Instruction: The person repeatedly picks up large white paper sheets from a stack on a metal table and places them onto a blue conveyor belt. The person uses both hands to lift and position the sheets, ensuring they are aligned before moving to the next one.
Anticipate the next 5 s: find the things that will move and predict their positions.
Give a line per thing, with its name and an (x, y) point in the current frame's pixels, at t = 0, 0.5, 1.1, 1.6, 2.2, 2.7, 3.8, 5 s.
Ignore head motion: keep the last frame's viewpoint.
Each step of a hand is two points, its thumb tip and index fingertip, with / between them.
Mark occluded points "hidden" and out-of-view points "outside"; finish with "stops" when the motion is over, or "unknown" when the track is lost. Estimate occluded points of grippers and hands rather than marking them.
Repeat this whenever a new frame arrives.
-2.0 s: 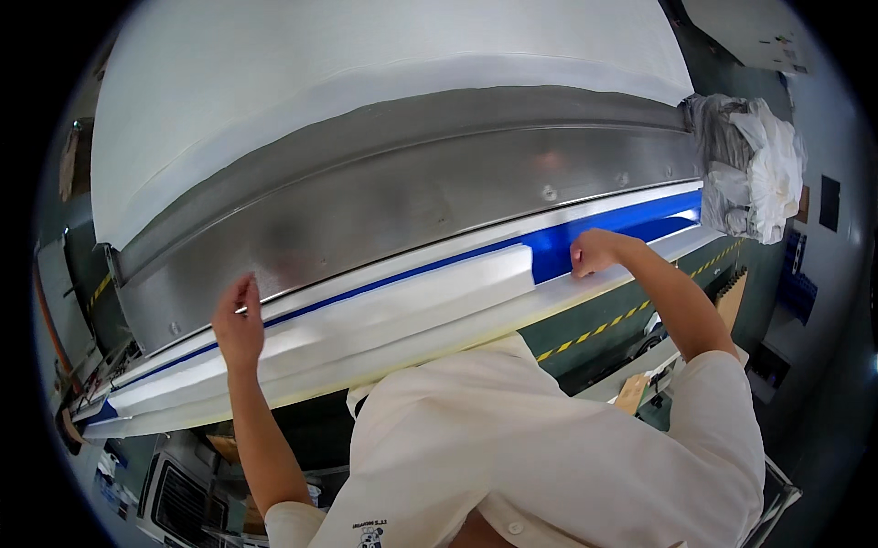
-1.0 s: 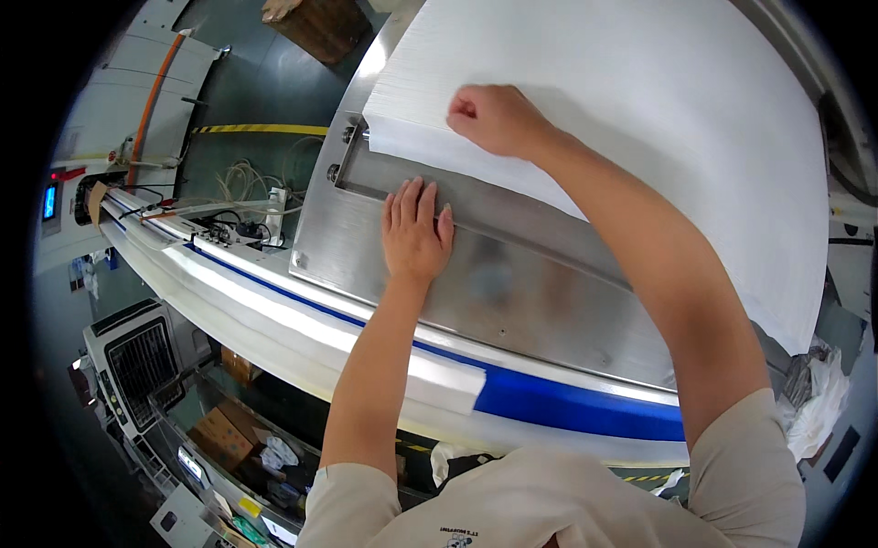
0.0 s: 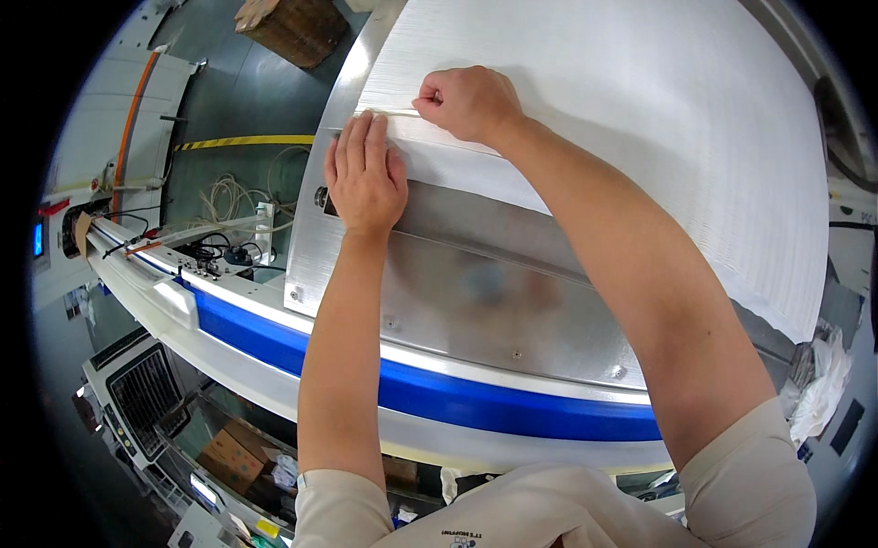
white pleated paper strip: (549, 192) (563, 215) (651, 256) (685, 281) (685, 281) (629, 384) (592, 419) (451, 407)
left hand: (390, 146)/(381, 116) (380, 169)/(377, 146) (352, 151)/(357, 140) (306, 135)/(305, 135) (281, 148)/(294, 138) (251, 313)/(263, 299) (293, 324)/(288, 308) (427, 238)/(418, 214)
right hand: (425, 102)/(433, 102) (420, 117)/(429, 116) (761, 286)/(756, 300) (793, 324)/(791, 329) (808, 351)/(807, 341) (790, 416)/(790, 406) (744, 440)/(743, 435) (688, 343)/(690, 342)

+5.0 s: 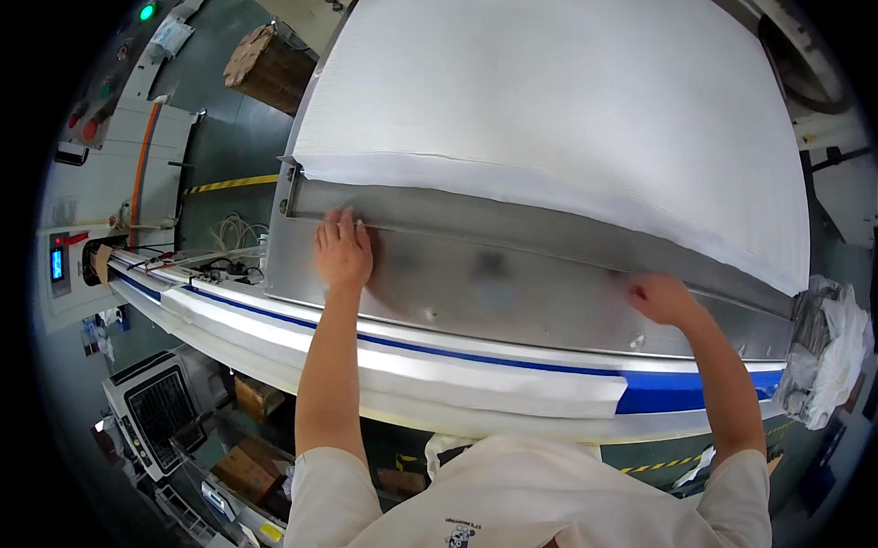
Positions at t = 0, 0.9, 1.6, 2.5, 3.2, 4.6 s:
white pleated paper strip: hidden hidden (485, 188) (531, 219) (614, 255) (546, 410)
left hand: (359, 228)/(349, 211) (367, 224)/(355, 206) (327, 174)/(318, 155) (310, 179)/(321, 162) (271, 175)/(270, 177) (276, 344)/(272, 343)
right hand: (633, 298)/(637, 297) (339, 133)/(345, 130) (343, 127)/(350, 126) (698, 219)/(700, 241) (785, 286)/(783, 278) (770, 409)/(771, 411)

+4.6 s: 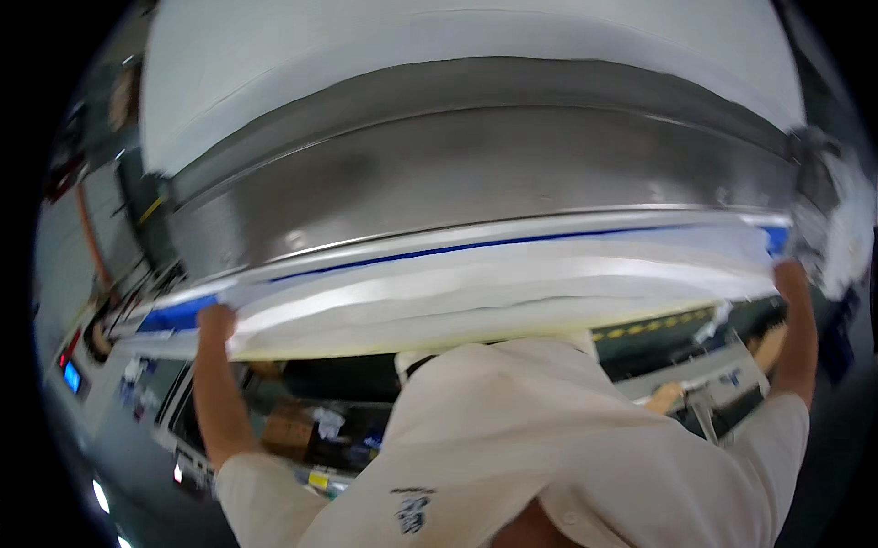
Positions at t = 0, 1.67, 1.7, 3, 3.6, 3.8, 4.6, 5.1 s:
white pleated paper strip: (501, 290) (466, 281) (466, 280) (314, 302) stops
left hand: (230, 310)/(228, 311) (217, 320)/(219, 315) (216, 319)/(218, 315) (231, 265)/(226, 257) (241, 191)/(225, 182) (235, 175)/(220, 167) (235, 175)/(220, 164) (185, 151)/(169, 139)
right hand: (783, 283)/(785, 285) (780, 274)/(778, 273) (780, 274)/(778, 273) (716, 268)/(719, 252) (570, 159)/(576, 155) (368, 105)/(379, 102) (182, 119)/(188, 113) (181, 117)/(188, 107)

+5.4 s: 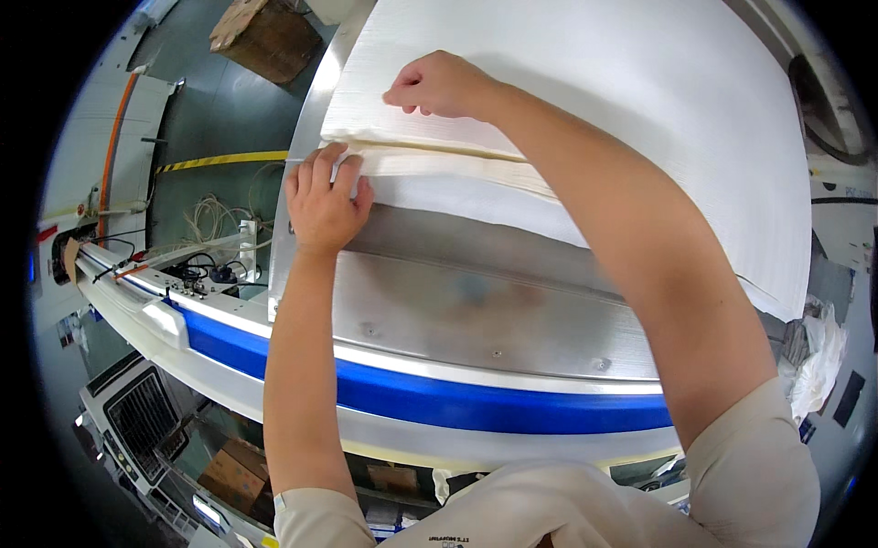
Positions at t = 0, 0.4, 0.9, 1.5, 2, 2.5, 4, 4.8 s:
white pleated paper strip: (528, 199) (530, 211) (591, 233) (689, 272) (674, 266) (621, 249) (498, 223) (604, 248)
left hand: (358, 179)/(357, 157) (348, 194)/(351, 170) (339, 188)/(344, 165) (282, 158)/(279, 160) (280, 180)/(283, 177) (320, 187)/(323, 167) (349, 216)/(345, 192) (339, 191)/(341, 183)
right hand: (390, 100)/(400, 100) (534, 175)/(531, 170) (712, 253)/(709, 272) (779, 300)/(776, 302) (781, 318)/(780, 313) (786, 323)/(787, 311) (386, 130)/(392, 121) (740, 272)/(731, 286)

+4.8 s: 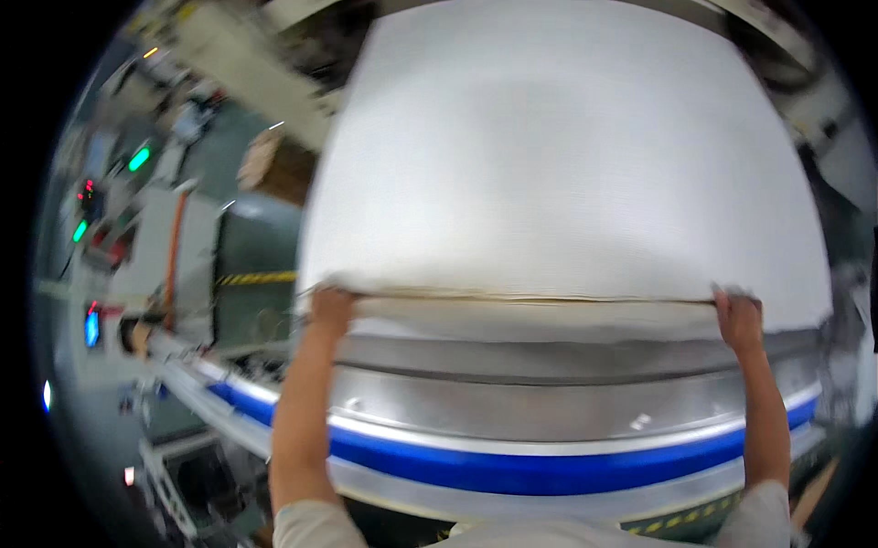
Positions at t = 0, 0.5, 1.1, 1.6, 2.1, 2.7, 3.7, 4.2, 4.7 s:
white pleated paper strip: (535, 321) (672, 322) (660, 320) (606, 406) (615, 429) (629, 474) hidden hidden hidden
left hand: (341, 312)/(344, 306) (308, 299)/(306, 296) (297, 308)/(310, 299) (294, 387)/(304, 379) (323, 425)/(327, 411) (603, 461)/(610, 439) (448, 402)/(456, 397) (469, 393)/(468, 385) (387, 350)/(376, 337)
right hand: (719, 290)/(719, 308) (801, 296)/(801, 307) (833, 315)/(828, 308) (846, 366)/(844, 356) (840, 376)/(838, 367) (607, 489)/(589, 464) unknown

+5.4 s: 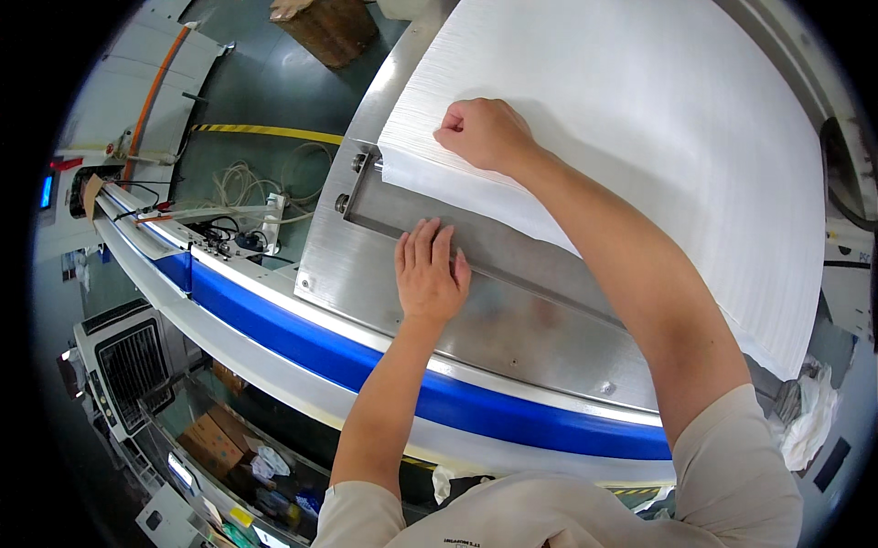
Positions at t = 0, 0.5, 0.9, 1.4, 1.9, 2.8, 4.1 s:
white pleated paper strip: hidden (545, 219) (549, 222) (554, 224) (549, 226) (627, 280) (716, 335)
left hand: (458, 255)/(450, 228) (413, 169)/(408, 136) (415, 171)/(409, 140) (417, 172)/(414, 141) (413, 176)/(410, 155) (385, 195)/(406, 161) (314, 161)/(326, 148)
right hand: (446, 134)/(452, 135) (450, 127)/(455, 129) (452, 127)/(458, 128) (452, 128)/(456, 128) (452, 125)/(458, 127) (707, 297)/(705, 312) (793, 396)/(793, 385)

